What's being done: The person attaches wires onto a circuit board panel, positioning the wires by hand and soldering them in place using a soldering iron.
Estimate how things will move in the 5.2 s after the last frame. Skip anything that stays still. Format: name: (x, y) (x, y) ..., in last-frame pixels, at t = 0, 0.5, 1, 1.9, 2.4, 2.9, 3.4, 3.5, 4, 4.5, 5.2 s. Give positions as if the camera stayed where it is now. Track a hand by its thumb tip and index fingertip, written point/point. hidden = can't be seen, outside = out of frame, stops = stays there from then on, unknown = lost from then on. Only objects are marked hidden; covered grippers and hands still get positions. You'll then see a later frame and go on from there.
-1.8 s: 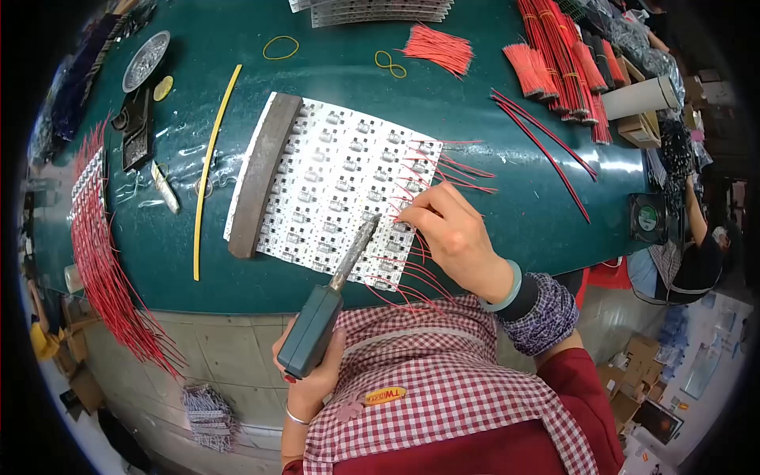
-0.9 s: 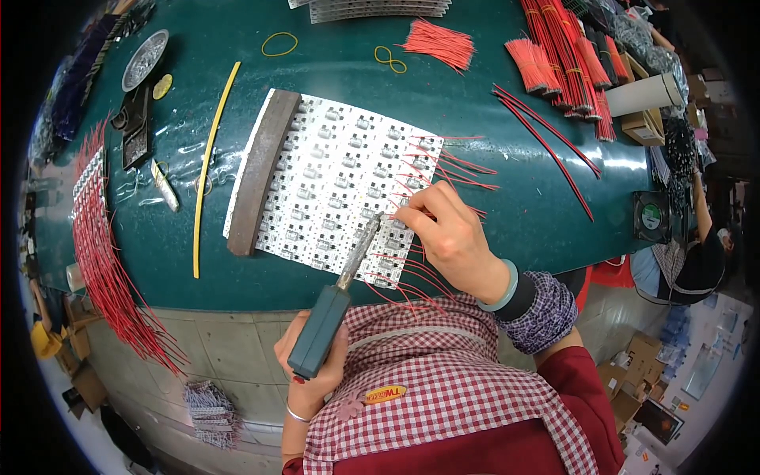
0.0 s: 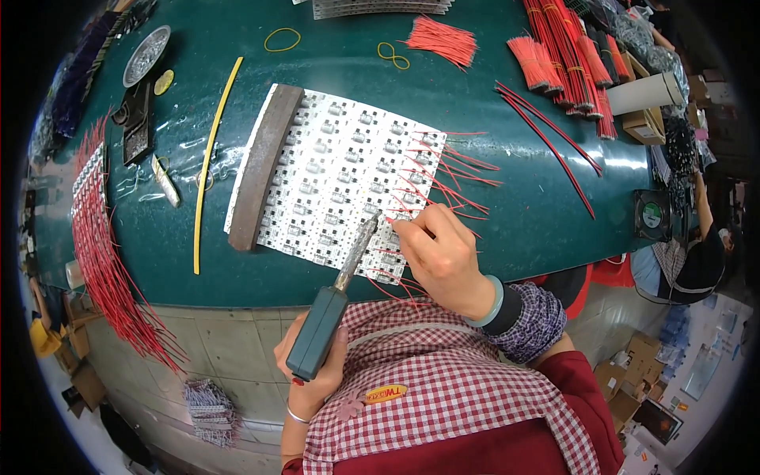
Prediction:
soldering gun with dark teal handle: (330, 303) (333, 301) (327, 309) (327, 312) (333, 313) (319, 322) (318, 320) (317, 321) (318, 319) (330, 315) (323, 322)
few short red wires: (389, 220) (389, 219) (389, 219) (390, 228) (389, 227) (388, 227) (387, 214) (390, 209) (388, 246) stops
left hand: (341, 333)/(329, 320) (341, 332)/(330, 317) (339, 335)/(329, 325) (338, 341)/(327, 330) (341, 338)/(331, 330) (335, 343)/(324, 331) (335, 341)/(323, 329) (335, 341)/(323, 329) (335, 343)/(324, 332) (339, 341)/(329, 328) (335, 343)/(326, 335)
right hand: (405, 234)/(399, 225) (402, 234)/(393, 221) (403, 234)/(395, 222) (414, 234)/(403, 226) (410, 233)/(401, 225) (409, 232)/(399, 227) (396, 215)/(396, 209) (396, 217)/(399, 212) (401, 243)/(399, 241) (394, 239)/(399, 244) unknown

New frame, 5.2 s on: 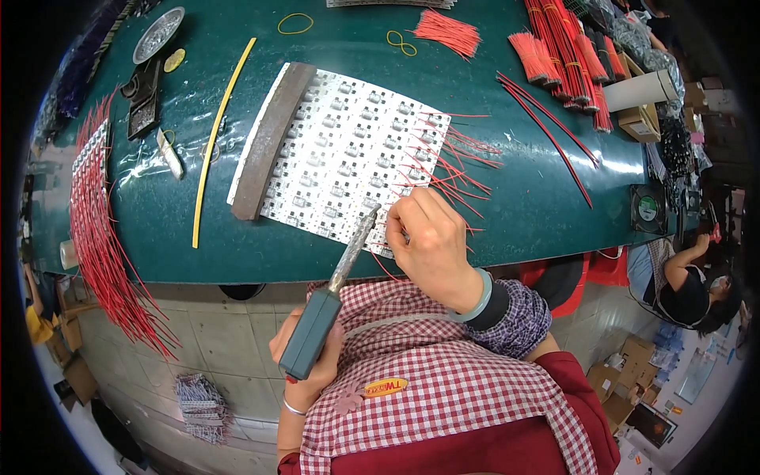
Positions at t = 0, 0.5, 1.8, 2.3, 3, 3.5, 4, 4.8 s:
soldering gun with dark teal handle: (322, 304) (312, 300) (283, 267) (289, 281) (310, 319) (324, 314) (332, 312) (283, 295)
short red wire: hidden hidden hidden (462, 36) (389, 242) (381, 239) (383, 236) hidden
left hand: (334, 326)/(325, 317) (329, 323)/(317, 308) (308, 293)/(284, 268) (319, 313)/(297, 290) (333, 346)/(311, 325) (338, 342)/(326, 331) (340, 338)/(331, 330) (306, 318)/(283, 295)

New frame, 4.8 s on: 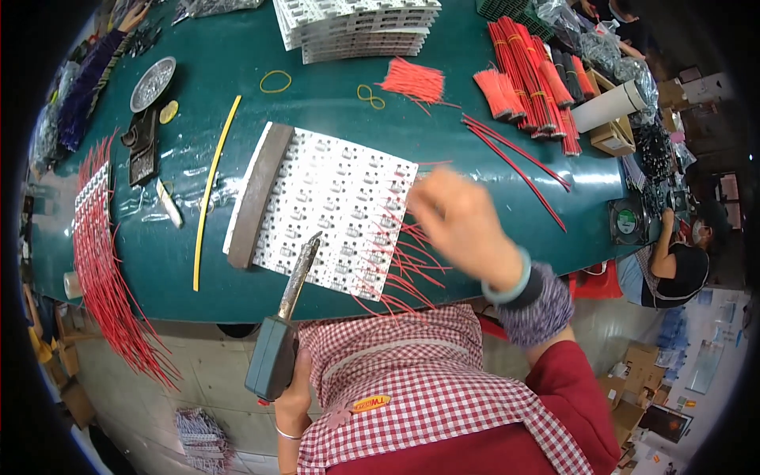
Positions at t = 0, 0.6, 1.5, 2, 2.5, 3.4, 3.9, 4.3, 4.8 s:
soldering gun with dark teal handle: (277, 331) (266, 307) (199, 291) (302, 255) (320, 240) (302, 257) (313, 242) (317, 242) (320, 240)
small bunch of short red wires: hidden hidden (374, 134) (373, 169) (374, 170) (378, 165) (368, 175) stops
left hand: (299, 352)/(277, 331) (289, 330)/(264, 309) (246, 314)/(210, 287) (317, 293)/(296, 265) (333, 275)/(320, 268) (323, 289)/(305, 276) (326, 273)/(311, 260) (327, 276)/(314, 265) (329, 272)/(316, 265)
right hand: (415, 202)/(416, 196) (407, 88)/(409, 83) (396, 142)/(386, 133) (399, 175)/(382, 162) (403, 176)/(384, 162) (398, 174)/(389, 157) (387, 190)/(376, 172) stops

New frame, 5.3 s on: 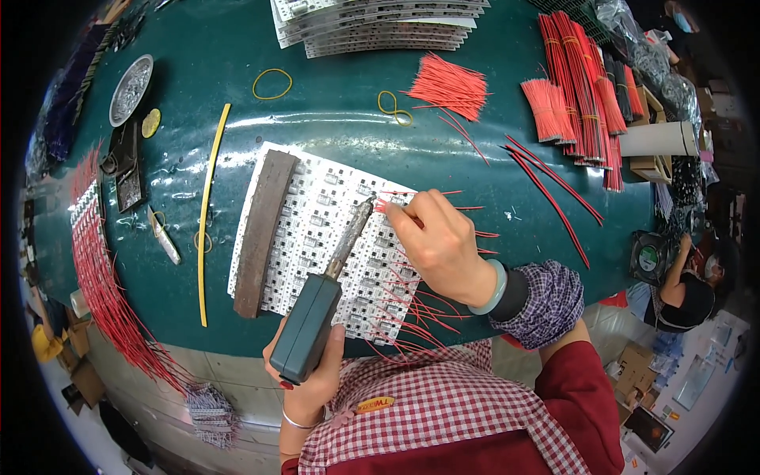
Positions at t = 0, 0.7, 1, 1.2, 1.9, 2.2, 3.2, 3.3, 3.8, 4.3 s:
soldering gun with dark teal handle: (321, 292) (319, 298) (323, 294) (326, 292) (311, 302) (312, 303) (328, 297) (327, 296) (196, 407) (296, 324)
small bunch of short red wires: (381, 207) (388, 220) (382, 217) (382, 216) (383, 216) (386, 228) (377, 224) (376, 224) (378, 224) (383, 238)
left hand: (336, 333)/(312, 303) (334, 330)/(317, 316) (335, 328)/(322, 316) (336, 326)/(325, 319) (331, 337)/(314, 325) (331, 336)/(314, 325) (337, 330)/(326, 322) (336, 332)/(325, 322) (238, 416)/(196, 394) (318, 359)/(293, 336)
right hand: (403, 228)/(397, 210) (414, 227)/(399, 217) (408, 223)/(396, 214) (408, 221)/(395, 213) (409, 223)/(395, 213) (410, 234)/(400, 226) (388, 233)/(388, 230) (389, 234)/(387, 229) (397, 236)/(389, 227) (405, 242)/(394, 238)

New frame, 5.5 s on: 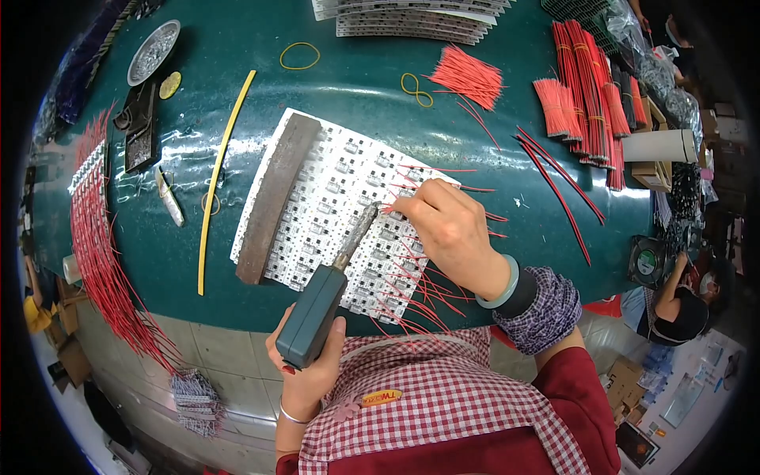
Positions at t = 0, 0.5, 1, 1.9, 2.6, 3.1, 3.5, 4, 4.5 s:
soldering gun with dark teal handle: (327, 283) (321, 288) (314, 291) (323, 288) (325, 287) (321, 291) (318, 292) (324, 287) (325, 285)
right hand: (414, 215)/(401, 206) (414, 214)/(401, 205) (415, 221)/(407, 212) (397, 228)/(396, 221) (399, 234)/(397, 223) (402, 238)/(396, 220) (398, 230)/(394, 221) stops

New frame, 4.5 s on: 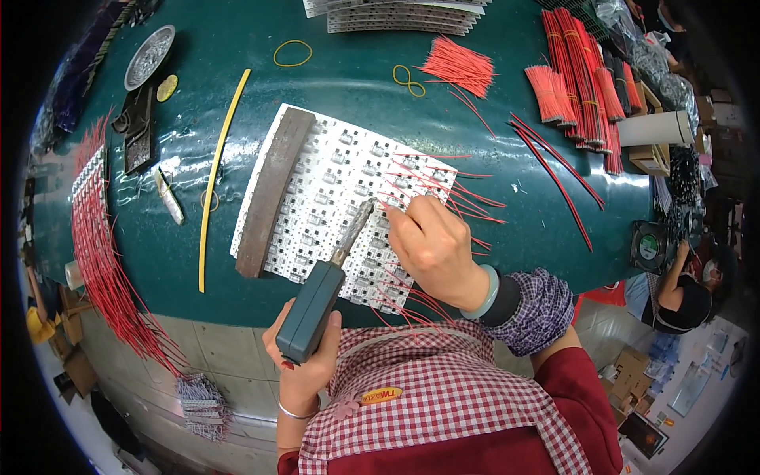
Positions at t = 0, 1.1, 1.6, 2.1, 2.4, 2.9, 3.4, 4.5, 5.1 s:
soldering gun with dark teal handle: (325, 278) (323, 277) (304, 290) (298, 288) (291, 292) (310, 294) (320, 291) (305, 298) (309, 299)
small bunch of short red wires: (384, 205) (384, 205) (385, 205) (387, 206) (433, 244) (380, 217) (381, 214) (422, 230) (370, 225)
left hand: (332, 313)/(321, 304) (333, 310)/(321, 302) (321, 322)/(306, 305) (318, 324)/(299, 298) (311, 326)/(292, 302) (325, 326)/(307, 311) (331, 324)/(317, 313) (317, 333)/(300, 310) (323, 330)/(306, 313)
right hand: (395, 221)/(394, 215) (398, 226)/(395, 214) (400, 228)/(396, 214) (398, 221)/(393, 212) (455, 261)/(449, 251) (398, 221)/(389, 214) (398, 221)/(391, 214) (442, 245)/(430, 232) (384, 233)/(381, 229)

